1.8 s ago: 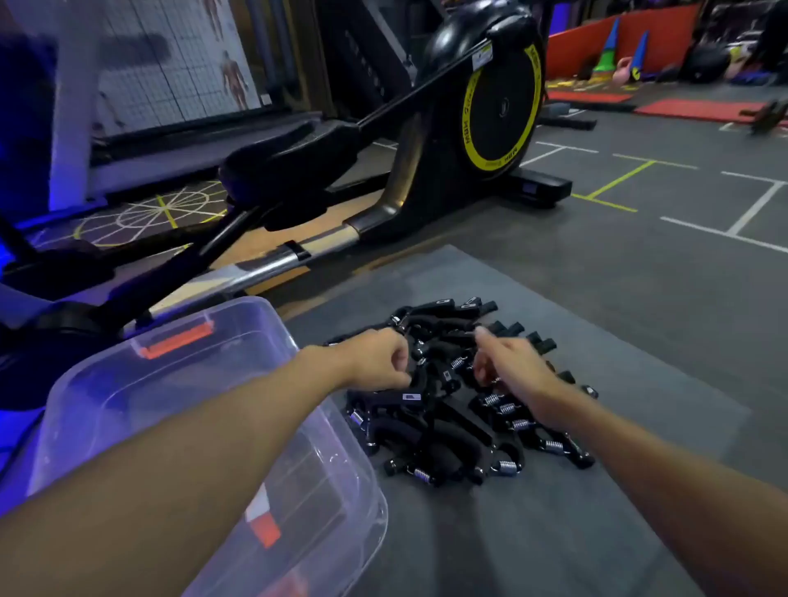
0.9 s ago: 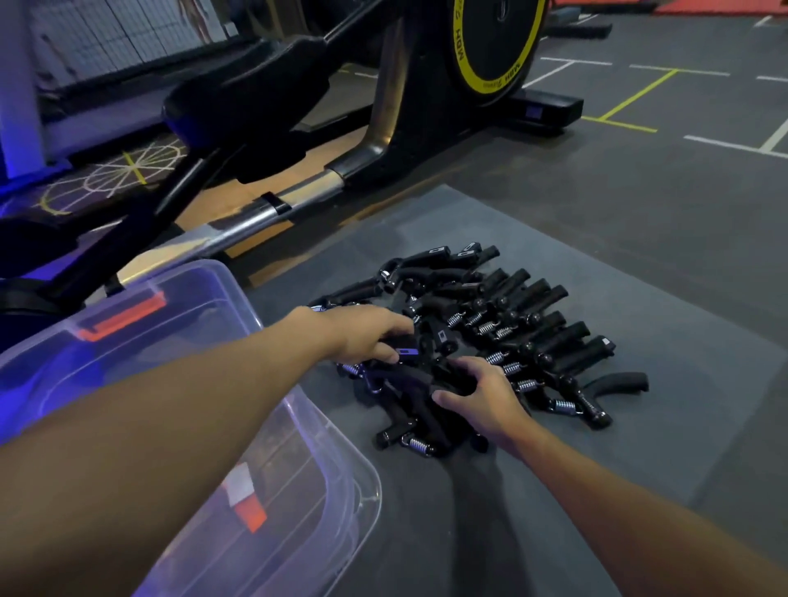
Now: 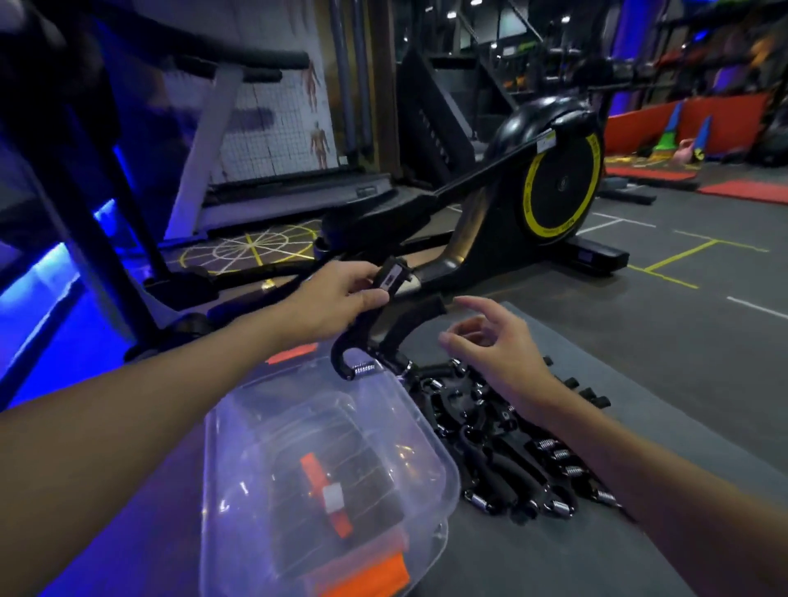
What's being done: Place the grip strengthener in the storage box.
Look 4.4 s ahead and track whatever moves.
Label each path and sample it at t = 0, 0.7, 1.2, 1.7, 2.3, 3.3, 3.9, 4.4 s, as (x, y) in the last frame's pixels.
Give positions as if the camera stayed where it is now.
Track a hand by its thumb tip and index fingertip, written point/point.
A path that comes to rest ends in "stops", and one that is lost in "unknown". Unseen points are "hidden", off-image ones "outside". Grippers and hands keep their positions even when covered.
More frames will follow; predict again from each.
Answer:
black grip strengthener: (384, 327) (267, 370) (269, 378) (260, 394) (284, 406) (294, 422) stops
left hand: (383, 298)/(393, 294) (259, 404)/(264, 366) (259, 400)/(263, 377) (245, 376)/(249, 376) (231, 399)/(219, 374) (228, 411)/(212, 379) (239, 424)/(216, 381) (239, 426)/(216, 380)
right hand: (440, 339)/(448, 302) (323, 346)/(322, 341) (311, 361)/(312, 368) (296, 370)/(291, 342) (312, 387)/(311, 370) (311, 406)/(317, 392) (303, 420)/(316, 395) (303, 419)/(318, 397)

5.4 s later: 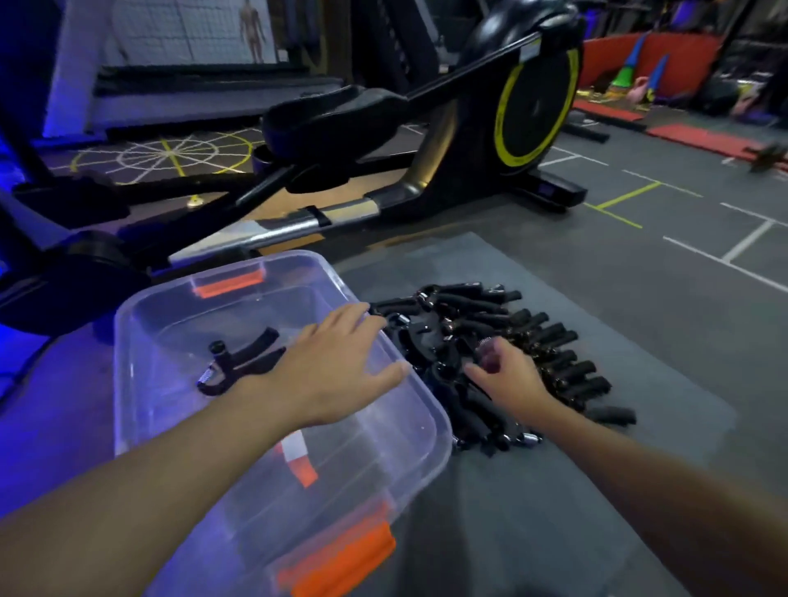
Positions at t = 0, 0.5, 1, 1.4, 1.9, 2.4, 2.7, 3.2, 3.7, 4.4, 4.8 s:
black grip strengthener: (468, 396) (475, 397) (486, 391) (510, 346) (444, 274) (286, 315) (241, 332) (226, 356) (216, 363) (235, 367) (243, 371)
left hand: (410, 364)/(388, 319) (433, 392)/(400, 337) (432, 388)/(401, 338) (419, 364)/(397, 342) (370, 326)/(362, 293) (256, 316)/(261, 287) (222, 330)/(226, 304) (197, 339)/(206, 319) (185, 349)/(187, 333) (168, 370)/(122, 318) (163, 372)/(130, 322)
right hand: (465, 367)/(477, 358) (465, 415)/(478, 386) (480, 394)/(492, 382) (503, 340)/(514, 320) (474, 241)/(486, 223) (334, 277)/(349, 264) (290, 296)/(299, 285) (283, 341)/(263, 321) (270, 342)/(244, 324) (276, 360)/(258, 345) (285, 361)/(275, 346)

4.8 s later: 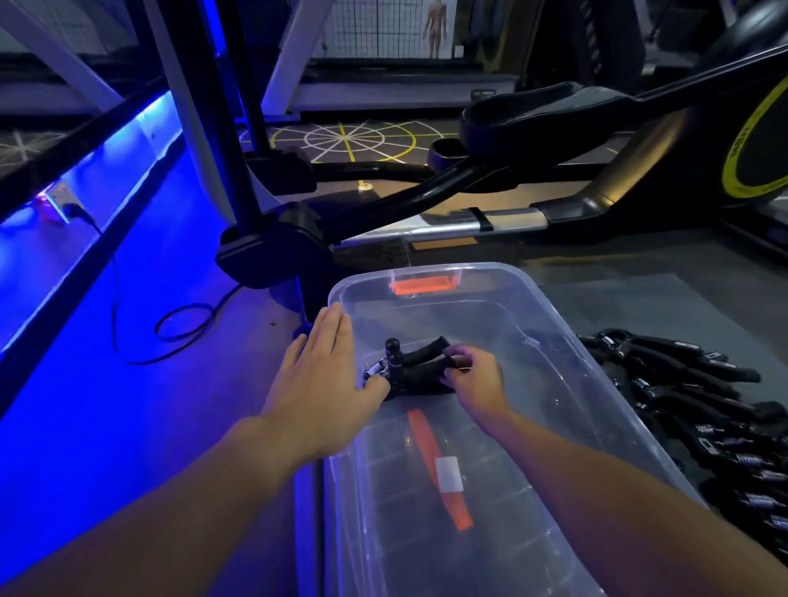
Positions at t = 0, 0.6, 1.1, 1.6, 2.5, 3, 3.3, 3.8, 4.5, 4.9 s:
black grip strengthener: (731, 524) (731, 524) (731, 524) (731, 524) (731, 524) (737, 522) (787, 540) outside (588, 451) (531, 374)
left hand: (377, 371)/(347, 307) (372, 369)/(349, 308) (374, 368)/(348, 305) (385, 372)/(363, 326) (755, 514)/(674, 417) (758, 513)/(683, 431) (734, 500)/(679, 438) (698, 391)/(679, 334) (497, 346)/(507, 318) (455, 337)/(459, 312)
right hand: (452, 376)/(445, 357) (431, 376)/(441, 335) (428, 375)/(441, 335) (475, 354)/(472, 311) (665, 533)/(694, 488) (664, 515)/(707, 476) (709, 535)/(748, 493) outside (554, 464)/(547, 365) (531, 358)/(559, 302)

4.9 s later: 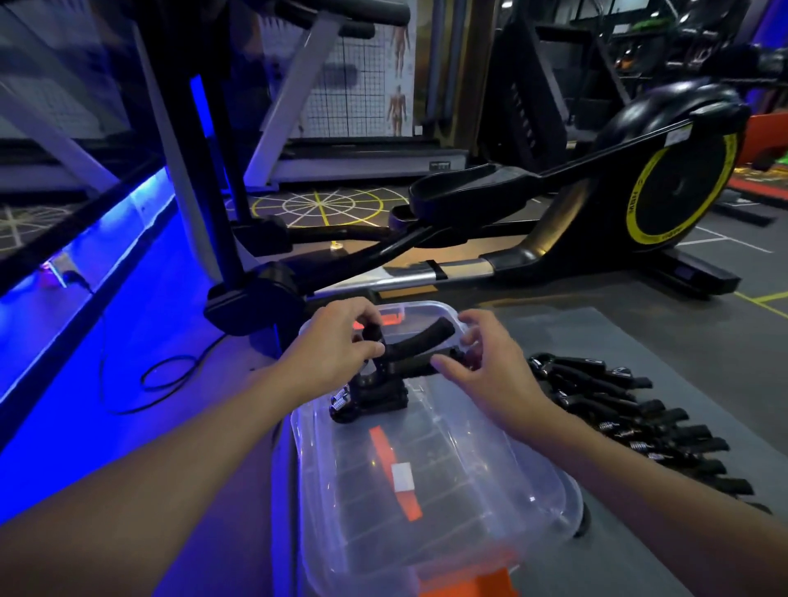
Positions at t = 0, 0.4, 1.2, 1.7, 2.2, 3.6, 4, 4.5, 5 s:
black grip strengthener: (406, 353) (397, 366) (373, 403) (366, 407) (366, 406) (366, 406) (373, 413) stops
black grip strengthener: (580, 492) (580, 492) (580, 492) (580, 492) (580, 492) (580, 492) (580, 492) (580, 492) (562, 477)
left hand: (382, 348)/(383, 330) (374, 361)/(375, 345) (324, 373)/(314, 336) (322, 372)/(311, 330) (322, 374)/(309, 330) (325, 374)/(312, 330) (372, 364)/(363, 331) (560, 417)/(534, 376) (572, 447)/(535, 390)
right hand: (433, 359)/(451, 321) (426, 341)/(433, 344) (402, 382)/(416, 384) (393, 389)/(404, 391) (383, 396)/(402, 388) (380, 406)/(402, 380) (412, 363)/(416, 335) (594, 417)/(596, 413) (547, 515)/(569, 479)

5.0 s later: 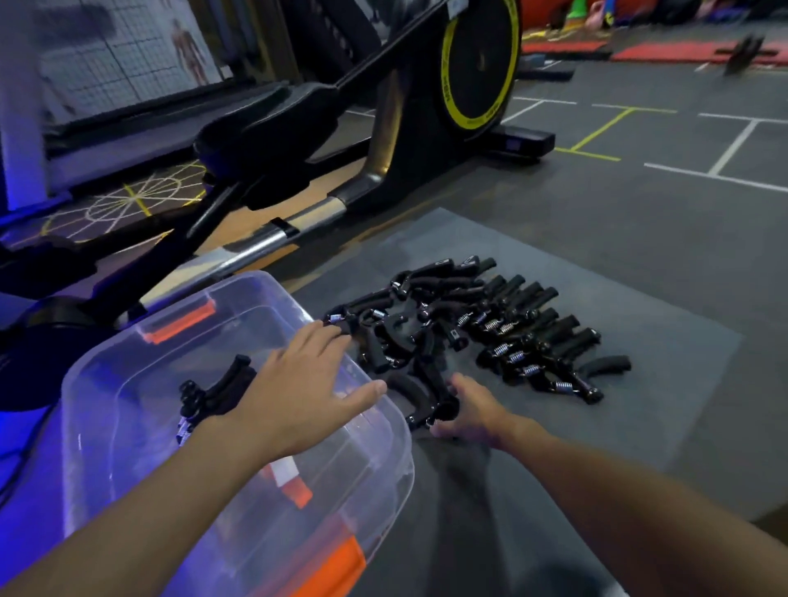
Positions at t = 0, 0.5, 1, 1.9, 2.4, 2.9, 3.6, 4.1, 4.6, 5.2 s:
black grip strengthener: (422, 394) (426, 395) (410, 371) (59, 323) (34, 397) (105, 429) (184, 439) (196, 435) (201, 435) (206, 435)
left hand: (382, 381)/(354, 330) (379, 382)/(353, 330) (363, 376)/(345, 328) (179, 315)/(176, 306) (111, 383)/(118, 352) (127, 418)/(135, 397) (94, 438)/(53, 399) (107, 427)/(59, 392) stops
right hand: (426, 431)/(442, 385) (431, 426)/(454, 373) (432, 385)/(466, 360) (201, 347)/(232, 294) (162, 321)/(155, 286) (205, 379)/(182, 367) (247, 406)/(237, 395) (253, 408)/(237, 399) (254, 408)/(248, 391) (253, 407)/(252, 387)

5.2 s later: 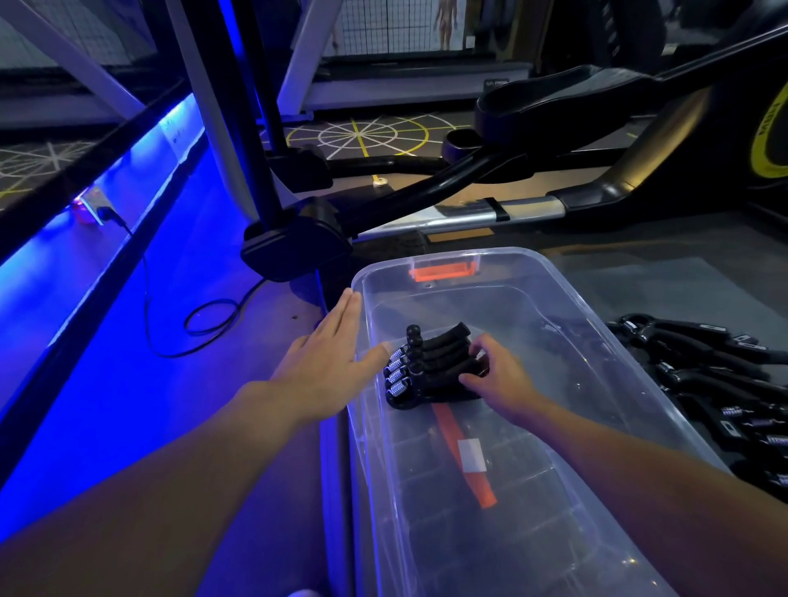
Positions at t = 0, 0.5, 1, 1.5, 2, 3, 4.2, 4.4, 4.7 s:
black grip strengthener: (432, 386) (432, 386) (433, 387) (444, 398) stops
black grip strengthener: hidden hidden hidden hidden (731, 413) (720, 409) (666, 315) (641, 320) (607, 325)
left hand: (389, 342)/(358, 286) (386, 348)/(361, 289) (384, 347)/(361, 291) (522, 327)/(501, 313) (763, 461)/(684, 418) (771, 461)/(695, 416) (568, 339)/(587, 284) (562, 336)/(567, 289) (528, 323)/(540, 287)
right hand: (464, 379)/(473, 361) (462, 377)/(466, 346) (471, 382)/(473, 350) (605, 308)/(597, 291) (757, 467)/(775, 458) (724, 416)/(732, 414) (761, 308)/(737, 303) (739, 311)/(709, 312) (701, 323)/(668, 326)

